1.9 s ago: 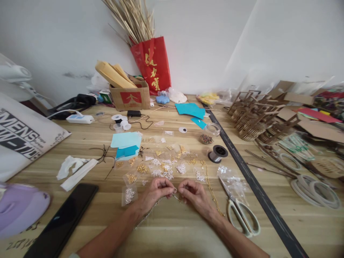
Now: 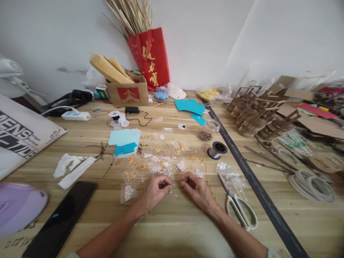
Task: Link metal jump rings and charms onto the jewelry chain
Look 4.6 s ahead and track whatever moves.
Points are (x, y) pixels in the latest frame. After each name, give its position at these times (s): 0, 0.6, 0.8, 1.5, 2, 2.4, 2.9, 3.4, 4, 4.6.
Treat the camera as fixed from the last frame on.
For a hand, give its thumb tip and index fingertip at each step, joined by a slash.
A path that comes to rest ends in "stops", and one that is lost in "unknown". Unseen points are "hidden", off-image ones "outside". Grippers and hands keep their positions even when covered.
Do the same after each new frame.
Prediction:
right hand: (181, 182)/(181, 185) (183, 182)/(181, 184) (183, 181)/(180, 183) (181, 183)/(177, 187) (179, 185)/(177, 186) (177, 186)/(175, 188) (176, 185)/(173, 188) (176, 184)/(171, 187) (175, 186)/(172, 189) (176, 187)/(173, 191)

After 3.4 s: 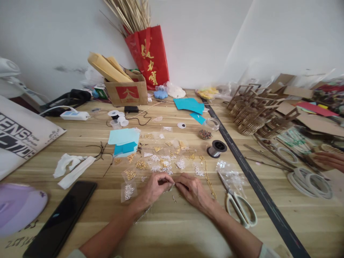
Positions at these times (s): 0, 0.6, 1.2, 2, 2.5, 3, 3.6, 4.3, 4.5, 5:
thin metal jewelry chain with charms: (149, 208) (149, 208) (149, 208) (148, 210) (149, 216) (149, 219) (149, 216) (148, 217) (148, 217) hidden
left hand: (173, 184)/(174, 186) (173, 185)/(174, 186) (169, 181)/(170, 182) (167, 180)/(171, 179) (175, 201)/(173, 205) (179, 206)/(173, 211) (174, 198)/(172, 202) (174, 198)/(169, 203) (175, 199)/(169, 204) (176, 200)/(172, 202)
right hand: (176, 183)/(171, 186) (175, 185)/(172, 188) (177, 185)/(173, 189) (179, 186)/(177, 189) (180, 187)/(174, 184) (180, 188)/(173, 182) (182, 188)/(174, 181) (181, 188)/(173, 181) (182, 189)/(174, 182) (190, 189)/(184, 178)

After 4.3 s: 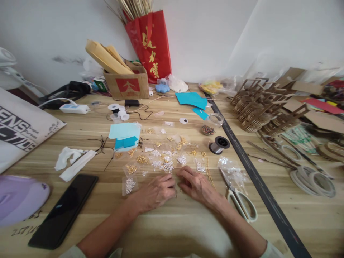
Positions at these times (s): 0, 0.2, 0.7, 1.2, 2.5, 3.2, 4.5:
left hand: (175, 193)/(170, 198) (176, 193)/(170, 199) (177, 195)/(172, 197) (177, 194)/(174, 196) (176, 193)/(175, 196) (176, 191)/(176, 196) (177, 189)/(178, 192)
right hand: (183, 183)/(174, 177) (183, 184)/(175, 178) (191, 184)/(185, 173) (182, 195)/(180, 198) (184, 189)/(182, 193) (184, 192)/(182, 195) (183, 188)/(183, 192)

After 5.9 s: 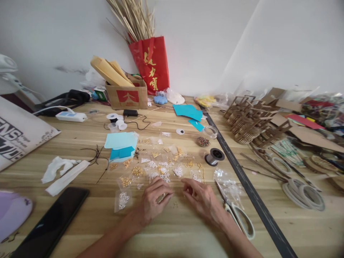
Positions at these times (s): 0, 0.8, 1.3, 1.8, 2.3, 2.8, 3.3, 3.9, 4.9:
thin metal jewelry chain with charms: (148, 214) (146, 217) (147, 217) (148, 217) (148, 214) (148, 215) (148, 223) hidden hidden
left hand: (171, 192)/(173, 196) (168, 184)/(168, 189) (167, 183)/(167, 188) (166, 183)/(166, 188) (164, 181)/(163, 185) (167, 183)/(167, 188) (170, 190)/(171, 196) (172, 194)/(172, 201) (172, 191)/(170, 199)
right hand: (185, 193)/(180, 184) (197, 191)/(195, 193) (199, 194)/(198, 199) (199, 194)/(197, 198) (197, 192)/(195, 195) (206, 187)/(204, 191) (177, 203)/(170, 191) (174, 201)/(169, 191) (174, 197)/(173, 202)

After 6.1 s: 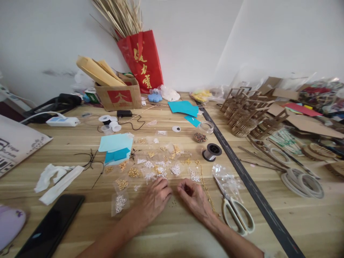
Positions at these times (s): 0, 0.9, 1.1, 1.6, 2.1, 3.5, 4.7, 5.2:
thin metal jewelry chain with charms: hidden (144, 223) (142, 221) (146, 215) (142, 222) (139, 230) (147, 214) (147, 215)
left hand: (171, 193)/(171, 198) (171, 189)/(172, 195) (167, 185)/(169, 189) (168, 186)/(167, 186) (172, 197)/(171, 200) (174, 208)/(173, 211) (172, 191)/(170, 191) (171, 192)/(171, 192)

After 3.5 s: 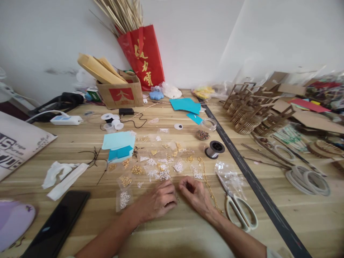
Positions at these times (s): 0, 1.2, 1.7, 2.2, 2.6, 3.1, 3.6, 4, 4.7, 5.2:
thin metal jewelry chain with charms: (143, 224) (151, 210) stops
left hand: (177, 204)/(176, 207) (175, 188)/(173, 187) (174, 189)/(174, 189) (175, 189)/(174, 190) (176, 190)/(175, 191) (176, 191)/(175, 191) (175, 191)/(173, 192) (176, 192)/(174, 192) (176, 191)/(174, 190) (173, 184)/(171, 183)
right hand: (180, 186)/(181, 191) (180, 188)/(179, 194) (179, 191)/(179, 195) (178, 190)/(179, 195) (178, 191)/(179, 195) (177, 191)/(177, 195) (176, 191)/(178, 194) (175, 193)/(178, 198) (177, 193)/(175, 195) (183, 192)/(180, 183)

